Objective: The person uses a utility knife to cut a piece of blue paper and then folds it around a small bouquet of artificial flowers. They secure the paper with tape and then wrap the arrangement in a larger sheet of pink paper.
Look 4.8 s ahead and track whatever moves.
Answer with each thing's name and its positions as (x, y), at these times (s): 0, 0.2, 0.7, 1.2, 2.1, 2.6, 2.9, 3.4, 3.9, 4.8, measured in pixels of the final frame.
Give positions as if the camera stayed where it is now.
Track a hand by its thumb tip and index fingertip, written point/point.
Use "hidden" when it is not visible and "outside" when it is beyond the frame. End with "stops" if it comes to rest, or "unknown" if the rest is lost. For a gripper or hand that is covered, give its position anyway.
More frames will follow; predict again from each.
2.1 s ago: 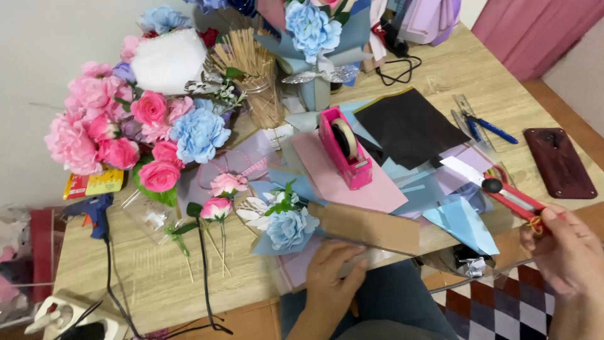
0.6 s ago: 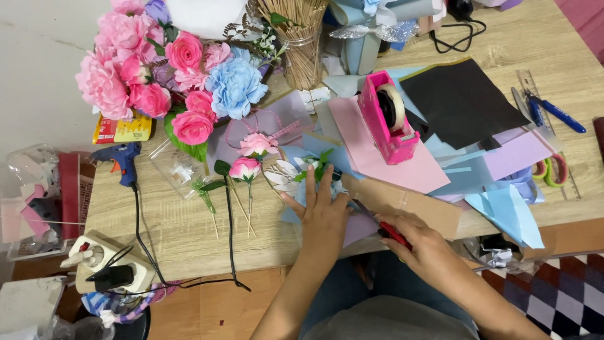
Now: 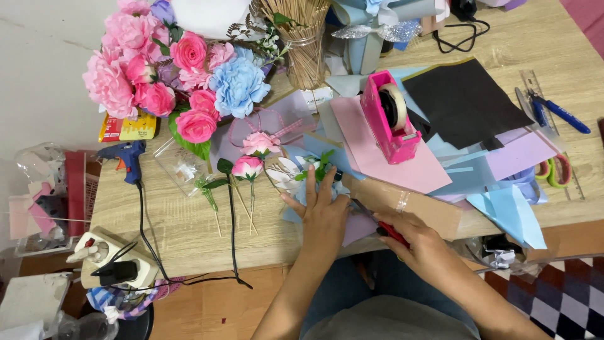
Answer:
red utility knife: (387, 229) (382, 229) (382, 232) (396, 222) (387, 211) (389, 212) (393, 212) (397, 212) (479, 208) hidden
right hand: (383, 241)/(375, 215) (376, 240)/(371, 214) (375, 241)/(371, 215) (390, 235)/(383, 207) (382, 215)/(371, 201) (385, 216)/(373, 200) (385, 217)/(372, 200) (390, 216)/(376, 198) (467, 187)/(461, 164) (397, 227)/(379, 210)

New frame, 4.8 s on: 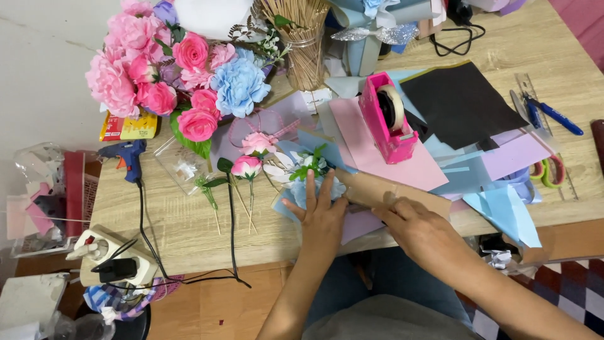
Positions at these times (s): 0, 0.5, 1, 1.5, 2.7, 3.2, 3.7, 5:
red utility knife: hidden hidden (409, 218) (512, 192) (482, 169) (482, 169) (482, 169) (485, 160)
small blue-paper bouquet with cardboard handle: (353, 187) (350, 188) (348, 186) (348, 186) (338, 175) (383, 175) (358, 180) (340, 198)
left hand: (339, 203)/(346, 203) (338, 204)/(345, 204) (337, 208)/(337, 219) (360, 228)/(362, 227) (364, 211)/(327, 186) (373, 206)/(350, 171) (363, 205)/(306, 171) (345, 203)/(329, 163)
right hand: (394, 226)/(376, 209) (393, 224)/(374, 206) (410, 227)/(393, 206) (513, 170)/(511, 161) (381, 238)/(389, 186) (413, 220)/(395, 205) (398, 214)/(380, 200) (477, 172)/(492, 151)

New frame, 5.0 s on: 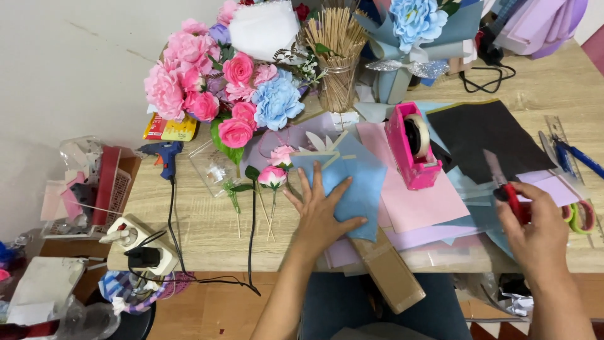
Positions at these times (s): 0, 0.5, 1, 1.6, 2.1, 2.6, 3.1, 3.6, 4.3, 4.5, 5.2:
red utility knife: (508, 194) (400, 210) (398, 203) (393, 199) (388, 201) (390, 212) (387, 220) (387, 218) (418, 199) (489, 184) (497, 197)
left hand: (364, 220)/(352, 180) (364, 226)/(351, 179) (363, 228)/(352, 181) (360, 232)/(353, 184) (360, 233)/(353, 184) (358, 232)/(351, 184) (358, 232)/(344, 177) (358, 232)/(345, 177) (356, 231)/(344, 174) (352, 219)/(341, 183) (339, 202)/(339, 204)
right hand: (500, 204)/(516, 185) (397, 220)/(385, 216) (395, 214)/(383, 212) (395, 211)/(381, 212) (390, 212)/(380, 212) (391, 224)/(375, 217) (385, 229)/(369, 216) (391, 223)/(372, 210) (416, 204)/(405, 180) (474, 197)/(478, 169) (391, 209)/(385, 202)

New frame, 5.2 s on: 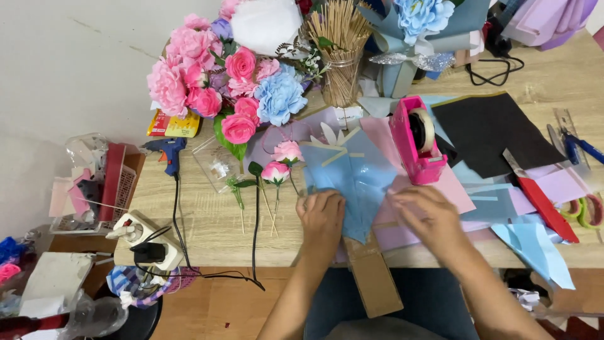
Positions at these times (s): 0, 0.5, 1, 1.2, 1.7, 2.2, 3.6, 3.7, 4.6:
left hand: (343, 198)/(343, 201) (321, 200)/(324, 201) (236, 210)/(238, 208) (218, 173)/(218, 176) (218, 171)/(215, 168) (345, 210)/(343, 197) (189, 164)/(192, 166) (207, 168)/(211, 170) (345, 199)/(310, 169)
right hand: (396, 206)/(389, 199) (344, 199)/(341, 195) (345, 199)/(344, 196) (343, 199)/(341, 196) (344, 196)/(341, 193) (348, 233)/(360, 217) (350, 231)/(357, 216) (350, 231)/(357, 216) (358, 240)/(359, 212)

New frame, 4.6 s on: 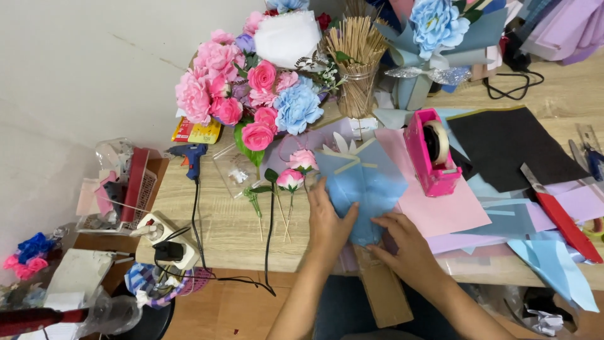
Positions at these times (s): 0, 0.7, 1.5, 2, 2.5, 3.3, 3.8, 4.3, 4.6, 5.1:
left hand: (357, 205)/(324, 175) (367, 212)/(369, 196) (361, 207)/(368, 194) (359, 207)/(367, 194) (380, 246)/(366, 213) (379, 227)/(369, 197) (374, 229)/(367, 182) (376, 230)/(365, 184) stops
right hand: (370, 246)/(372, 219) (371, 246)/(368, 233) (365, 248)/(360, 234) (370, 243)/(370, 233) (388, 233)/(392, 209) (371, 203)/(370, 193) (365, 204)/(366, 197) (369, 203)/(373, 202) (369, 203)/(372, 207) (372, 205)/(373, 210)

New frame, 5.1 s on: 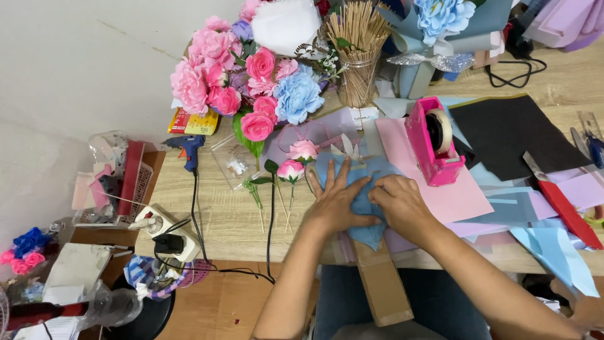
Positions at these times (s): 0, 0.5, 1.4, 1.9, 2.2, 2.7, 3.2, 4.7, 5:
red utility knife: (561, 201) (561, 201) (561, 201) (561, 201) (561, 201) (561, 201) (561, 201) (559, 192) (528, 217)
left hand: (381, 223)/(370, 178) (380, 226)/(368, 174) (402, 220)/(398, 211) (254, 177)/(248, 176) (234, 166)/(231, 165) (258, 170)/(256, 168) (363, 219)/(368, 205) (368, 242)/(372, 218) (368, 238)/(369, 219)
right hand: (374, 196)/(375, 201) (367, 199)/(367, 196) (409, 218)/(403, 213) (420, 214)/(413, 200) (429, 220)/(419, 209) (378, 244)/(376, 226) (374, 240)/(374, 232) (552, 197)/(573, 172) (523, 235)/(540, 204)

